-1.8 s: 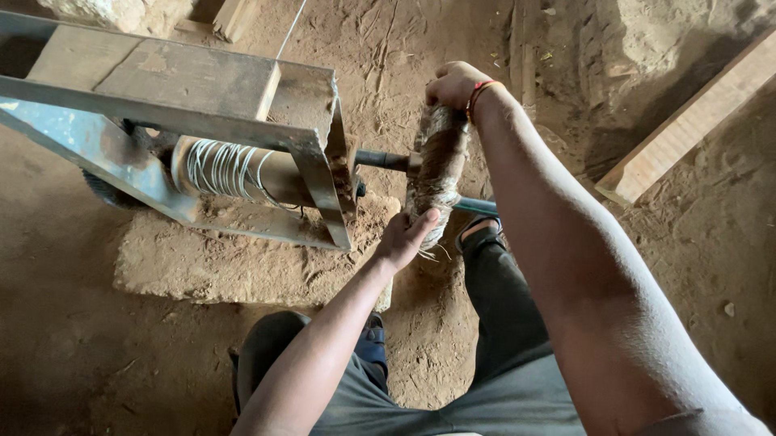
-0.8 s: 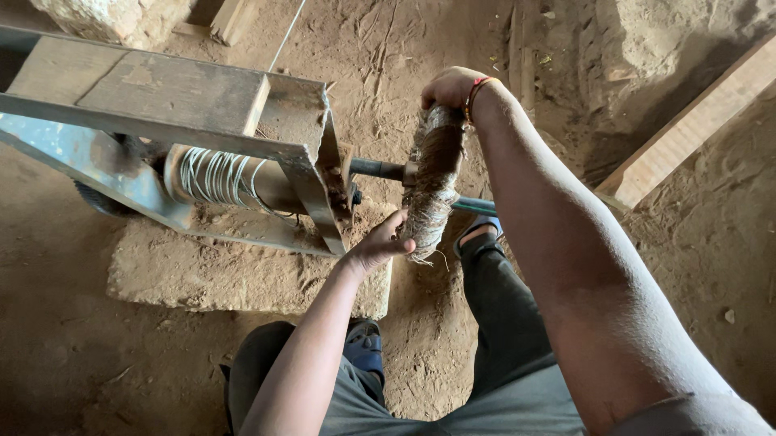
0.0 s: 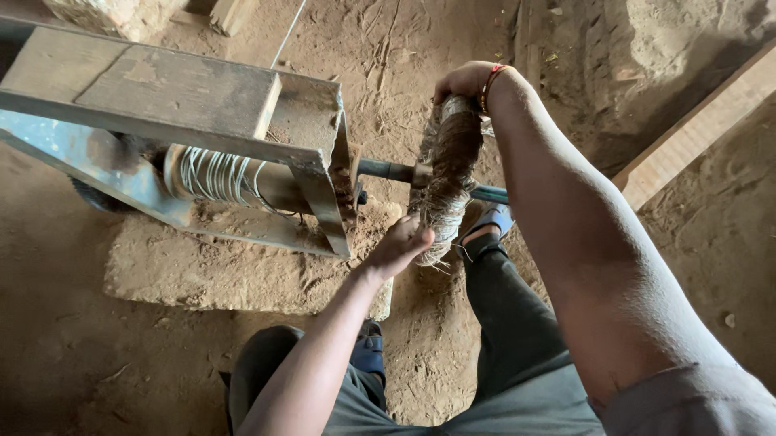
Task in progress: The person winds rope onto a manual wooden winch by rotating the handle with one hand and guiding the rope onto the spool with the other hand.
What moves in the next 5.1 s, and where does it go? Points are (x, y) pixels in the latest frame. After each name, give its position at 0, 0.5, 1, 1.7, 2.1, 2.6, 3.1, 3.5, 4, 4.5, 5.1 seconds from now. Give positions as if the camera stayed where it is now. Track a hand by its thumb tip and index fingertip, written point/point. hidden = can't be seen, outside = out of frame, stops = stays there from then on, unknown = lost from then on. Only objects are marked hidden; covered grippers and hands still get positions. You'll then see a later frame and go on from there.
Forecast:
left hand: (422, 243)/(422, 229) (427, 239)/(436, 212) (431, 237)/(443, 229) (421, 210)/(435, 216) (411, 237)/(425, 212) (421, 217)/(436, 223) (421, 209)/(429, 216) (438, 269)/(434, 233) (440, 254)/(434, 233) (433, 276)/(430, 218) (450, 260)/(438, 229)
right hand: (434, 100)/(441, 107) (439, 77)/(444, 90) (466, 155)/(486, 137) (470, 110)/(487, 116) (467, 108)/(487, 118) (476, 89)/(497, 108) (479, 75)/(502, 97) (478, 74)/(500, 97) (475, 67)/(498, 90) (478, 64)/(500, 87) (478, 59)/(499, 82)

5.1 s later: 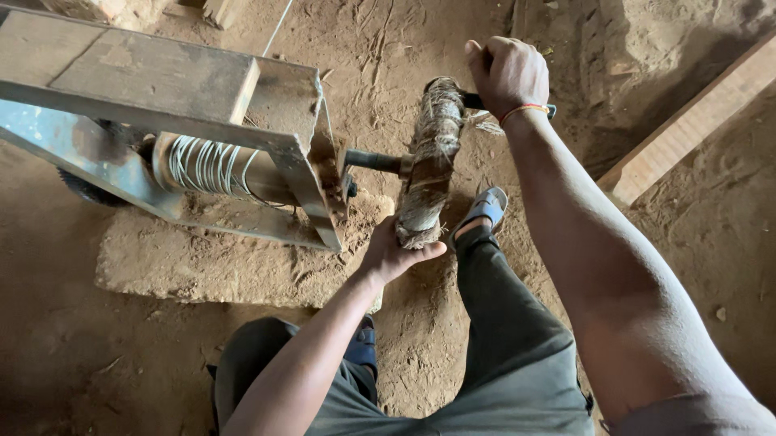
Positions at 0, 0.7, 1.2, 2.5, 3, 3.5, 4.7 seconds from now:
left hand: (440, 250)/(429, 220) (435, 245)/(430, 214) (440, 238)/(431, 215) (422, 268)/(406, 211) (433, 266)/(424, 222) (429, 266)/(429, 222) (425, 210)/(430, 209)
right hand: (468, 44)/(490, 68) (478, 38)/(497, 66) (471, 86)/(489, 92) (461, 102)/(467, 100) (464, 105)/(470, 107) (463, 106)/(469, 104) (461, 120)/(465, 123)

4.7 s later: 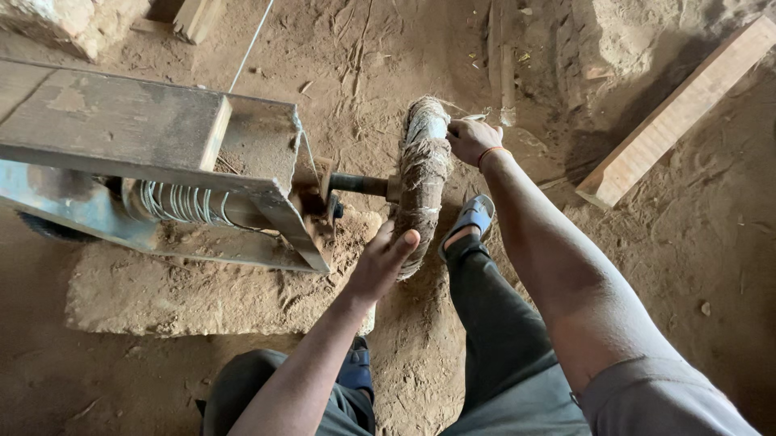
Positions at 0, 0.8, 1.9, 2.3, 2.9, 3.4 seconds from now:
twine-wrapped winch handwheel with crank handle: (421, 185) (418, 186) (418, 187) (420, 187) (412, 196) (407, 193)
left hand: (410, 239)/(416, 231) (406, 270)/(418, 247) (414, 221)/(423, 240) (416, 205)/(430, 218) (413, 219)/(413, 246) (411, 292)/(387, 235)
right hand: (444, 135)/(448, 137) (446, 151)/(446, 143) (436, 186)/(438, 169) (441, 205)/(441, 177) (378, 157)/(411, 103) (397, 155)/(398, 108)

